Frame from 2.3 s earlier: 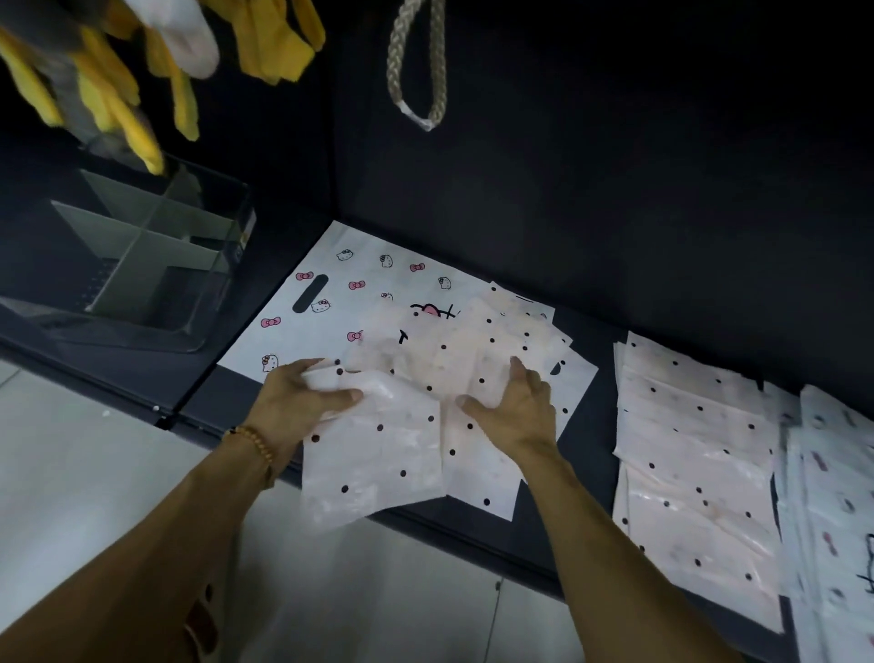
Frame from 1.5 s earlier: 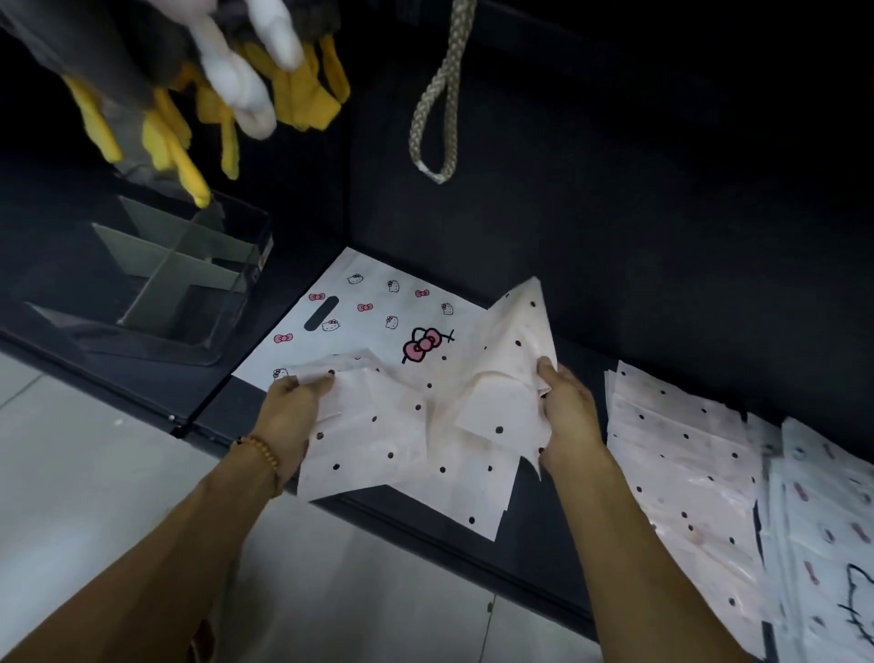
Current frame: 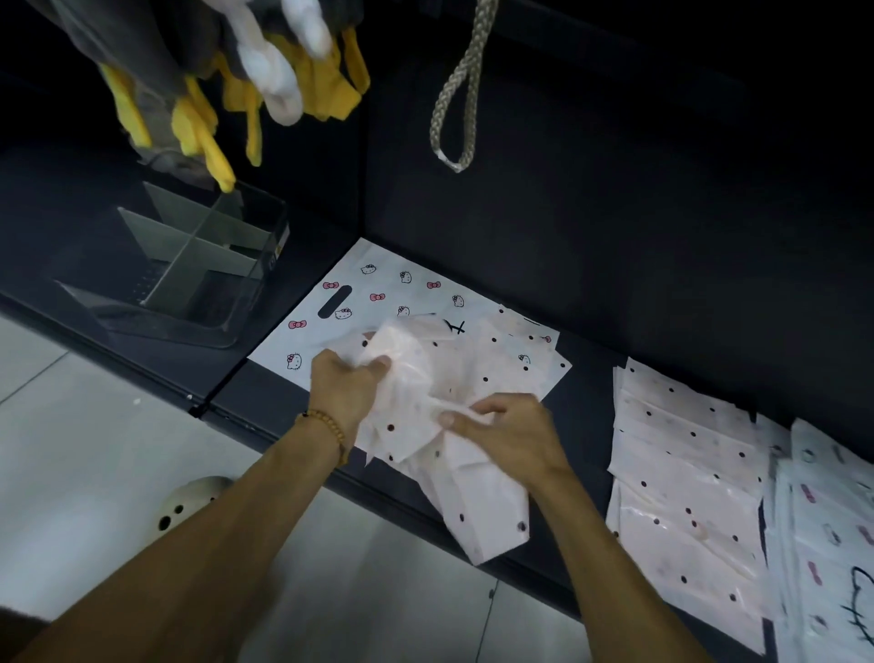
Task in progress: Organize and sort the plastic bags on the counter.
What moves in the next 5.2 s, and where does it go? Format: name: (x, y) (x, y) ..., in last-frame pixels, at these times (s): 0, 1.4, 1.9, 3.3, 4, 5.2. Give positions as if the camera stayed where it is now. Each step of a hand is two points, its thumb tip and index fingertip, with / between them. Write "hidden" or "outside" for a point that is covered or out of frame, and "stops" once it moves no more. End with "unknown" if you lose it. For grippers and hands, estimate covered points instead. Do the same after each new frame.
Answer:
bunch of small pink polka-dot bags: (417, 403) (403, 442) (400, 405) (370, 416) (386, 425) (407, 428)
left hand: (387, 359)/(367, 357) (412, 405)/(412, 391) (386, 381)/(375, 371) (343, 388)/(344, 382) (342, 346)/(372, 367) (393, 366)/(404, 376)
right hand: (439, 416)/(460, 415) (425, 345)/(429, 367) (481, 307)/(479, 327) (557, 368)/(564, 357) (437, 425)/(412, 383) (433, 400)/(449, 404)

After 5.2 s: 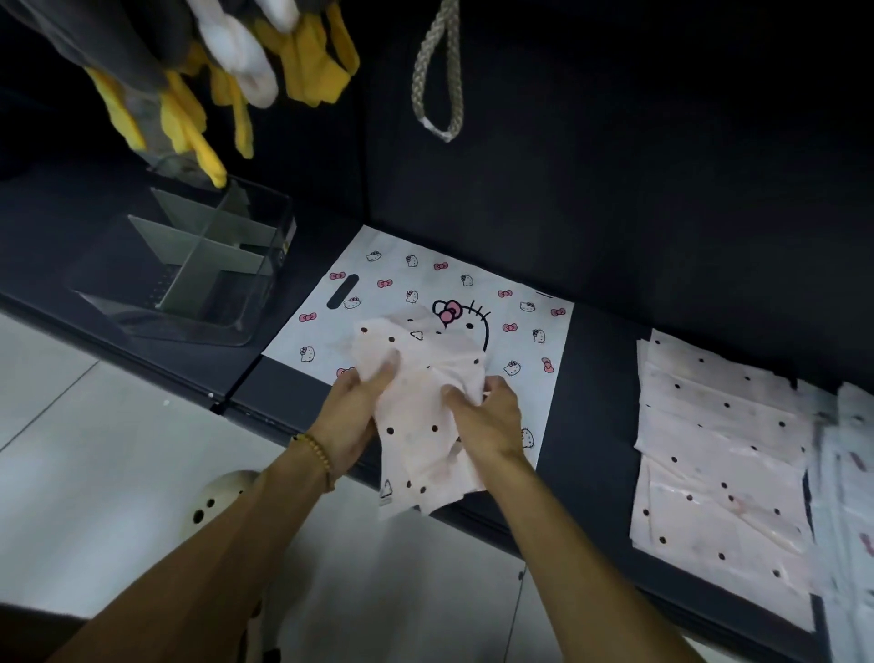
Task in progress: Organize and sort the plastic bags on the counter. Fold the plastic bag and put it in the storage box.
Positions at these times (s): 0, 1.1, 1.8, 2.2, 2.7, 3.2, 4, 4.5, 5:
bunch of small pink polka-dot bags: (421, 414) (571, 408) (527, 393) (532, 400) stops
white Hello Kitty plastic bag: (430, 309) (414, 314) (400, 320) (435, 315) (776, 518) outside outside stops
left hand: (402, 353)/(414, 362) (442, 368)/(448, 369) (370, 330)/(380, 328) (347, 294)/(374, 291) (758, 499)/(765, 426) outside (863, 551)/(852, 517) (485, 443)/(493, 426) (488, 431)/(492, 428)
right hand: (446, 385)/(463, 388) (595, 410)/(591, 395) (495, 417)/(515, 381) (535, 312)/(529, 306) outside outside outside (631, 445)/(620, 431) (546, 437)/(537, 437)

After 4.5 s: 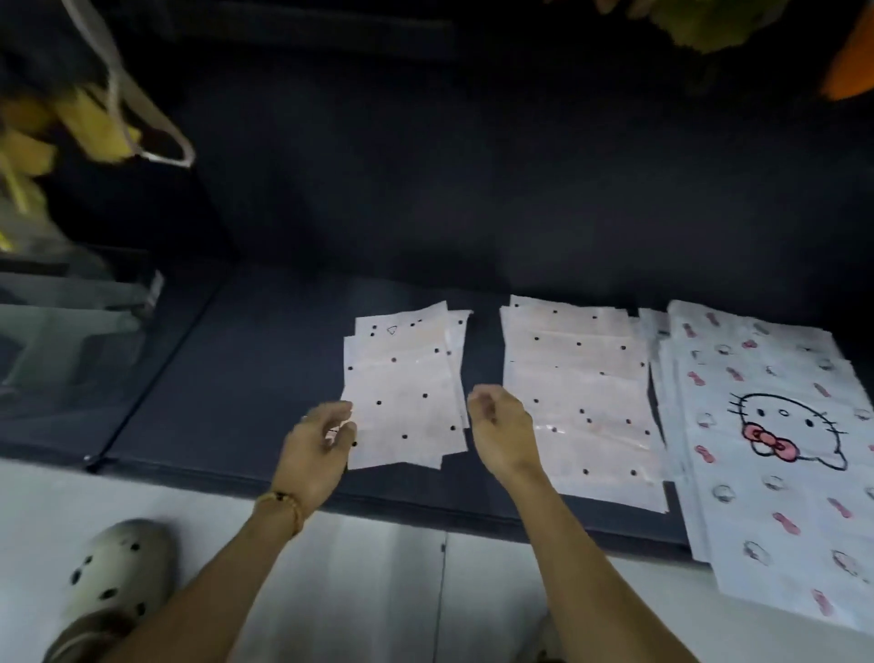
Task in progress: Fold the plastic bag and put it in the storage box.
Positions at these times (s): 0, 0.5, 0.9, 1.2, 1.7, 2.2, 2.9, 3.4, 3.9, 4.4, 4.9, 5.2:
small pink polka-dot bag: hidden (392, 419) (267, 369) (227, 399) (239, 415) (249, 418) (247, 419) (252, 420) (246, 419) (249, 417) (244, 406) (249, 412)
left hand: (349, 427)/(356, 411) (365, 418)/(372, 415) (240, 435)/(242, 374) (187, 451)/(204, 435) (193, 430)/(199, 428) (198, 419)/(191, 424) (215, 406)/(215, 382) (235, 443)/(247, 407) (224, 441)/(229, 399) (236, 439)/(240, 397) (202, 419)/(210, 412) (206, 411)/(198, 414)
right hand: (474, 393)/(471, 385) (420, 410)/(416, 413) (284, 379)/(276, 387) (226, 484)/(248, 408) (267, 408)/(272, 414) (302, 395)/(302, 410) (299, 392)/(302, 403) (298, 393)/(307, 398) (266, 435)/(266, 394) (301, 434)/(288, 415) (289, 397)/(289, 402) (292, 392)/(292, 392)

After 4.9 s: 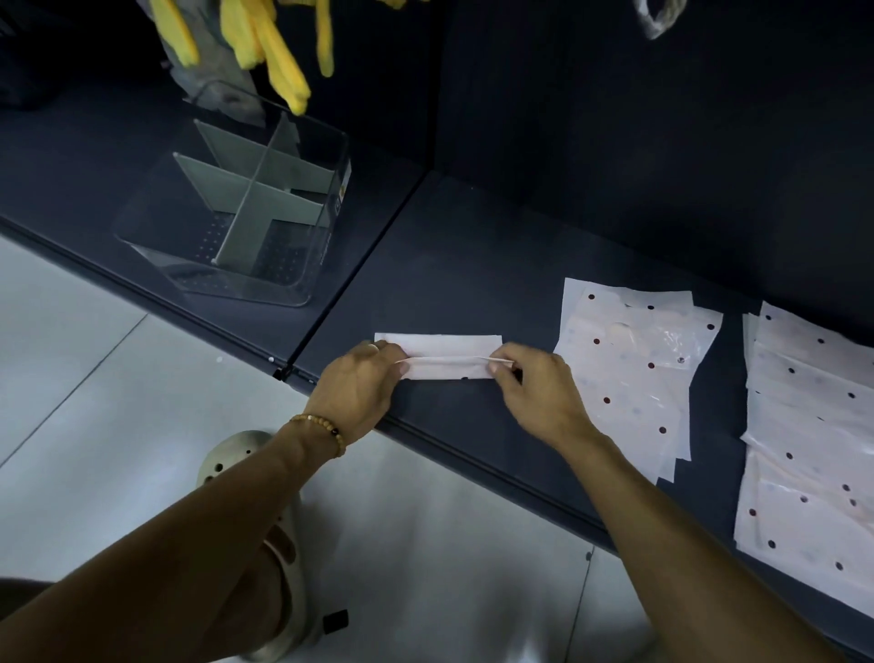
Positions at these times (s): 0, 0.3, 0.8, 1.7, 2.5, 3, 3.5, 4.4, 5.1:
small pink polka-dot bag: (442, 357) (441, 362) (436, 363) (437, 364) (419, 366) (417, 373) (427, 369) (426, 370) (422, 376)
left hand: (400, 359)/(401, 350) (399, 349)/(387, 347) (385, 357)/(386, 344) (377, 392)/(391, 357) (421, 392)/(406, 406) (409, 379)/(387, 357) (405, 399)/(407, 381) (398, 369)/(406, 341) (416, 359)/(416, 355)
right hand: (495, 362)/(492, 368) (490, 353)/(491, 354) (488, 338)/(493, 337) (476, 387)/(486, 332) (446, 389)/(438, 397) (439, 365)/(441, 371) (456, 350)/(460, 337) (450, 396)/(457, 369) (446, 366)/(442, 355)

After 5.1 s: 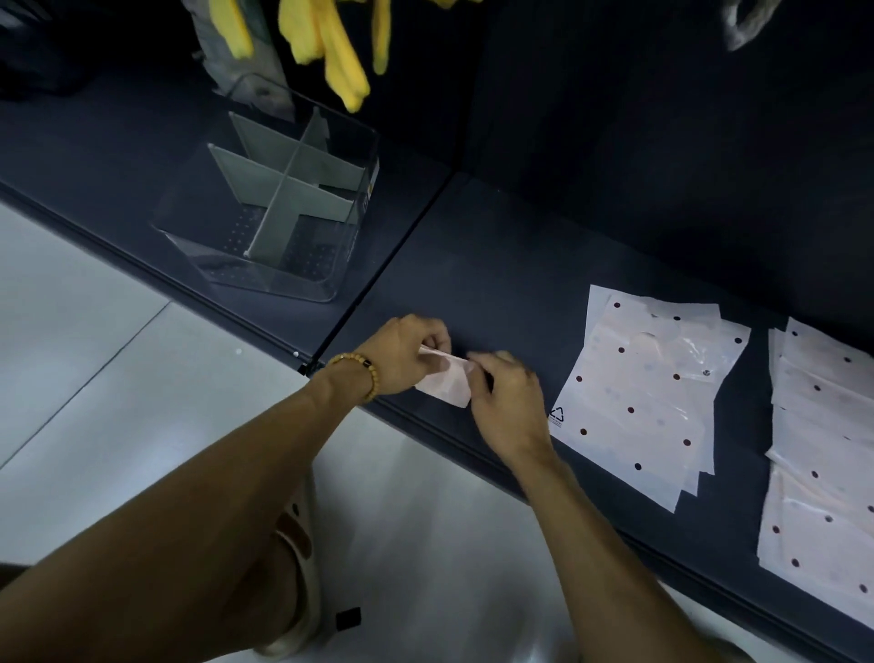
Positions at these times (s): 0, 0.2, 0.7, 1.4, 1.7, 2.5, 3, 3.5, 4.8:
clear storage box with dividers: (276, 198) (276, 198) (267, 205) (301, 233) (307, 233) (269, 226) stops
small pink polka-dot bag: (447, 377) (427, 342) (400, 288) (321, 242) (308, 249) (327, 261) stops
small pink polka-dot bag: hidden hidden hidden hidden hidden (621, 413) (649, 422) (491, 402) (491, 399)
left hand: (443, 361)/(443, 356) (417, 319)/(407, 316) (305, 277)/(309, 282) (233, 304)/(251, 292) (264, 293)/(271, 283) (593, 418)/(606, 374) (630, 406)/(644, 393) (453, 401)/(448, 415) (456, 418)/(472, 376)
right hand: (472, 368)/(468, 357) (458, 336)/(446, 344) (432, 295)/(416, 298) (340, 244)/(335, 252) (308, 270)/(304, 273) (606, 451)/(630, 416) (673, 437)/(675, 419) (517, 476)/(525, 398) (537, 401)/(548, 424)

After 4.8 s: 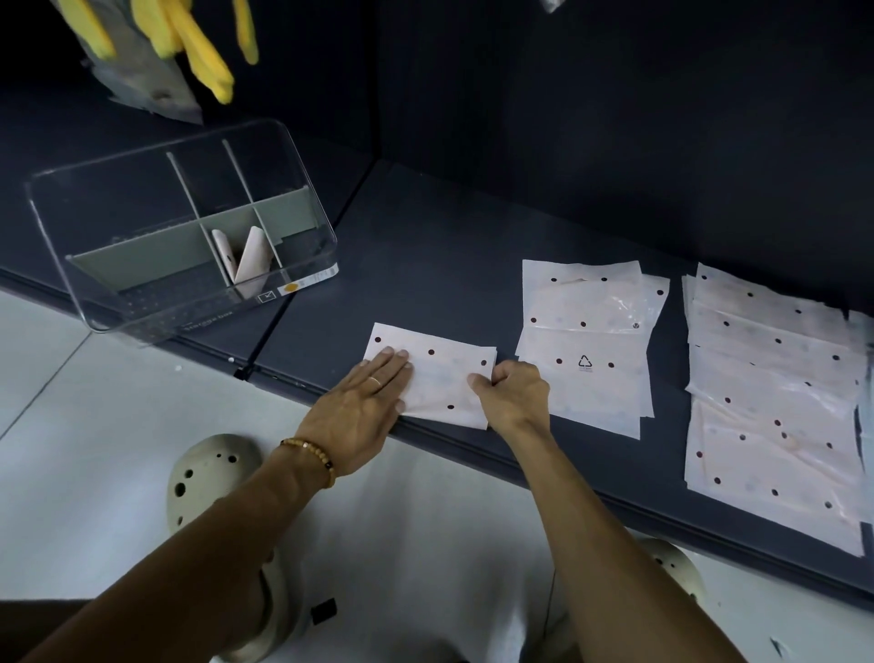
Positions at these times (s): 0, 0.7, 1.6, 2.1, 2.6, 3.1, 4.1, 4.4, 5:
left hand: (398, 399)/(409, 357) (394, 396)/(407, 351) (410, 407)/(409, 350) (393, 368)/(393, 364) (385, 345)/(363, 359) (373, 374)/(394, 339) (382, 386)/(378, 364) (371, 452)/(384, 409) (402, 377)/(394, 396)
right hand: (476, 372)/(489, 391) (430, 405)/(434, 359) (449, 417)/(452, 411) (467, 380)/(469, 377) (479, 351)/(489, 371) (477, 349)/(484, 358) (479, 417)/(463, 380) (461, 429)/(442, 399) (443, 377)/(439, 387)

